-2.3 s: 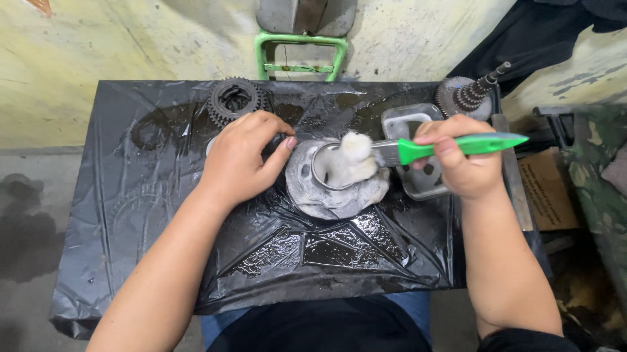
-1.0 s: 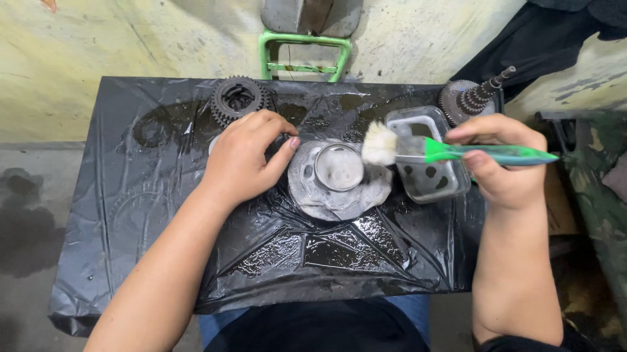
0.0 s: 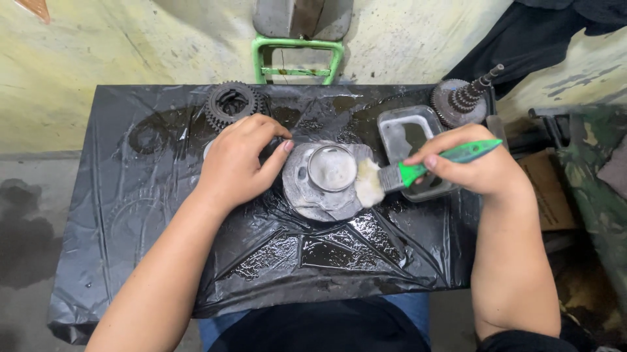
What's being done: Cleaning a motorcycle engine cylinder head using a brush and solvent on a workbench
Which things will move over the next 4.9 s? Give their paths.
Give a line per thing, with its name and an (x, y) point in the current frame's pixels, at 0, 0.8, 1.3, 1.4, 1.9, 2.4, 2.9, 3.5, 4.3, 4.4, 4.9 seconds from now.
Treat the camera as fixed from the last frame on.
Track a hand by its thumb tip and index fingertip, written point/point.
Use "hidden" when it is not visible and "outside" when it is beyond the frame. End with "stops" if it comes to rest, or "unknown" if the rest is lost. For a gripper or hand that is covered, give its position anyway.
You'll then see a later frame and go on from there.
green-handled paintbrush: (423, 169) (423, 186) (399, 158) (408, 143) (409, 141) (415, 140) (414, 132) (309, 145) (342, 159) (342, 156) (367, 145)
left hand: (289, 145)/(288, 139) (288, 144)/(288, 139) (288, 145)/(288, 139) (288, 144)/(288, 140) (288, 146)/(288, 141) (289, 146)/(288, 140) (288, 145)/(290, 135) (249, 120)/(257, 92) (249, 119)/(259, 95) (250, 119)/(259, 95) (252, 120)/(264, 98)
right hand: (421, 163)/(411, 162) (421, 177)/(410, 182) (415, 127)/(394, 148) (430, 107)/(408, 134) (426, 97)/(406, 126) (428, 98)/(408, 126) (425, 93)/(406, 122) (296, 128)/(301, 144) (331, 156)/(345, 151) (326, 151)/(349, 148) (344, 126)/(383, 140)

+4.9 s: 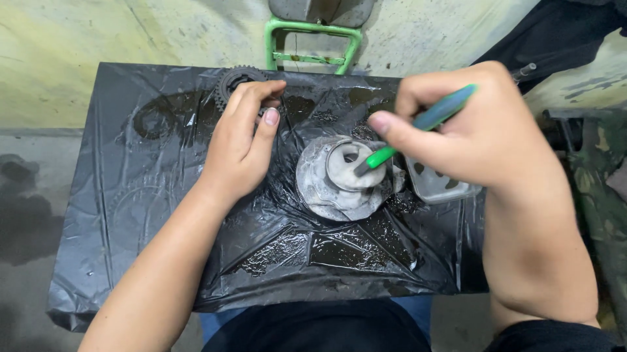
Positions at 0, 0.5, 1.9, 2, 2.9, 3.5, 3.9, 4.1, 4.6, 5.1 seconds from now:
green-handled paintbrush: (397, 146) (383, 146) (429, 140) (442, 138) (460, 155) (434, 136) (418, 212) (409, 190) (457, 166) (434, 133)
left hand: (272, 111)/(283, 86) (274, 112)/(285, 91) (276, 112)/(290, 98) (276, 113)/(290, 98) (276, 113)/(296, 102) (278, 113)/(296, 103) (280, 115)/(293, 104) (279, 116)/(294, 105) (281, 116)/(294, 106) (278, 113)/(291, 101)
right hand: (374, 123)/(415, 141) (365, 125)/(398, 141) (465, 103)/(432, 129) (476, 98)/(443, 128) (537, 101)/(469, 137) (472, 90)/(439, 109) (425, 196)/(415, 202) (412, 176)/(409, 179) (467, 140)/(462, 161) (445, 128)/(436, 119)

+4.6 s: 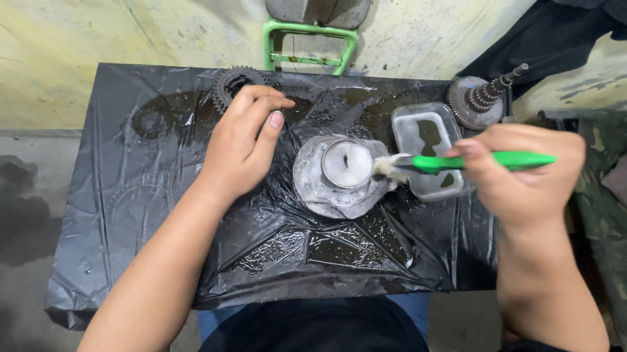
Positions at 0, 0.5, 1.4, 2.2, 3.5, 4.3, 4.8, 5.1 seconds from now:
green-handled paintbrush: (451, 163) (427, 130) (365, 83) (395, 96) (445, 146) (439, 122) (450, 133) (484, 115)
left hand: (278, 115)/(291, 105) (275, 112)/(289, 100) (269, 114)/(281, 94) (272, 113)/(284, 97) (270, 108)/(291, 93) (275, 112)/(289, 100) stops
right hand: (460, 138)/(455, 158) (438, 125)/(429, 117) (338, 31)/(392, 77) (393, 13)/(434, 76) (449, 127)/(457, 149) (438, 90)/(438, 119) (455, 94)/(453, 127) (518, 68)/(494, 101)

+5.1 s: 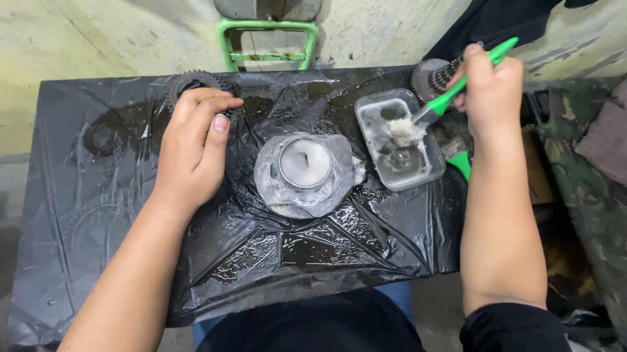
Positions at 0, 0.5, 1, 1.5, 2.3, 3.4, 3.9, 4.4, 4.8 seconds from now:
green-handled paintbrush: (446, 98) (477, 85) (480, 75) (486, 68) (486, 66) (441, 92) (442, 95) (432, 99) (438, 93)
right hand: (472, 47)/(453, 82) (512, 40)/(492, 73) (510, 42)/(491, 70) (510, 44)/(497, 65) (509, 44)/(499, 72) (476, 55)/(447, 84) (475, 59)/(448, 88) (463, 60)/(442, 89) (474, 54)/(447, 84)

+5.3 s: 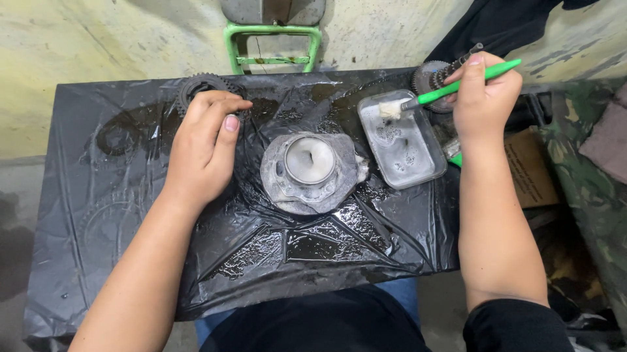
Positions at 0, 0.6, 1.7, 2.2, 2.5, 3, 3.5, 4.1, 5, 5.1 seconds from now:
green-handled paintbrush: (441, 92) (442, 92) (428, 104) (425, 108) (430, 103) (429, 103) (429, 106) (424, 103) (392, 147) (393, 154)
left hand: (231, 117)/(249, 107) (232, 118)/(251, 106) (234, 119)/(255, 109) (234, 120)/(255, 109) (239, 122)/(254, 109) (240, 122)/(255, 110) (240, 122)/(258, 112) stops
right hand: (476, 54)/(450, 82) (477, 53)/(461, 72) (448, 71)/(436, 97) (443, 73)/(434, 98) (451, 69)/(441, 96) (449, 72)/(439, 96) (448, 71)/(438, 94) (442, 71)/(433, 93) (387, 140)/(394, 133) (385, 150)/(391, 147)

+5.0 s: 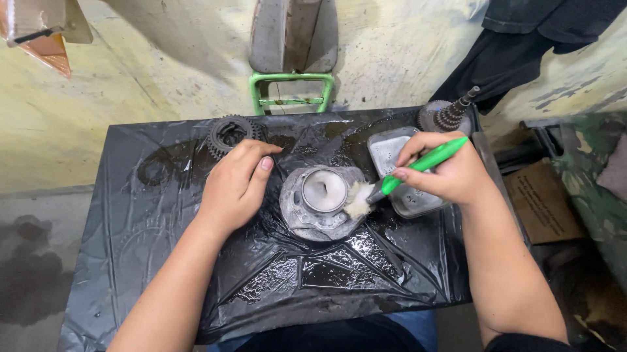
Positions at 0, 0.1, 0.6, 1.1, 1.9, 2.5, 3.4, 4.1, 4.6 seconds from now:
green-handled paintbrush: (399, 179) (399, 185) (403, 186) (401, 179) (396, 188) (397, 184) (396, 180) (406, 177) (403, 192)
right hand: (394, 173)/(400, 166) (392, 182)/(397, 179) (389, 184)/(394, 186) (395, 170)/(404, 178) (385, 180)/(397, 189) (386, 174)/(399, 183) (386, 168)/(400, 182) (384, 169)/(389, 175) (383, 180)/(389, 194)

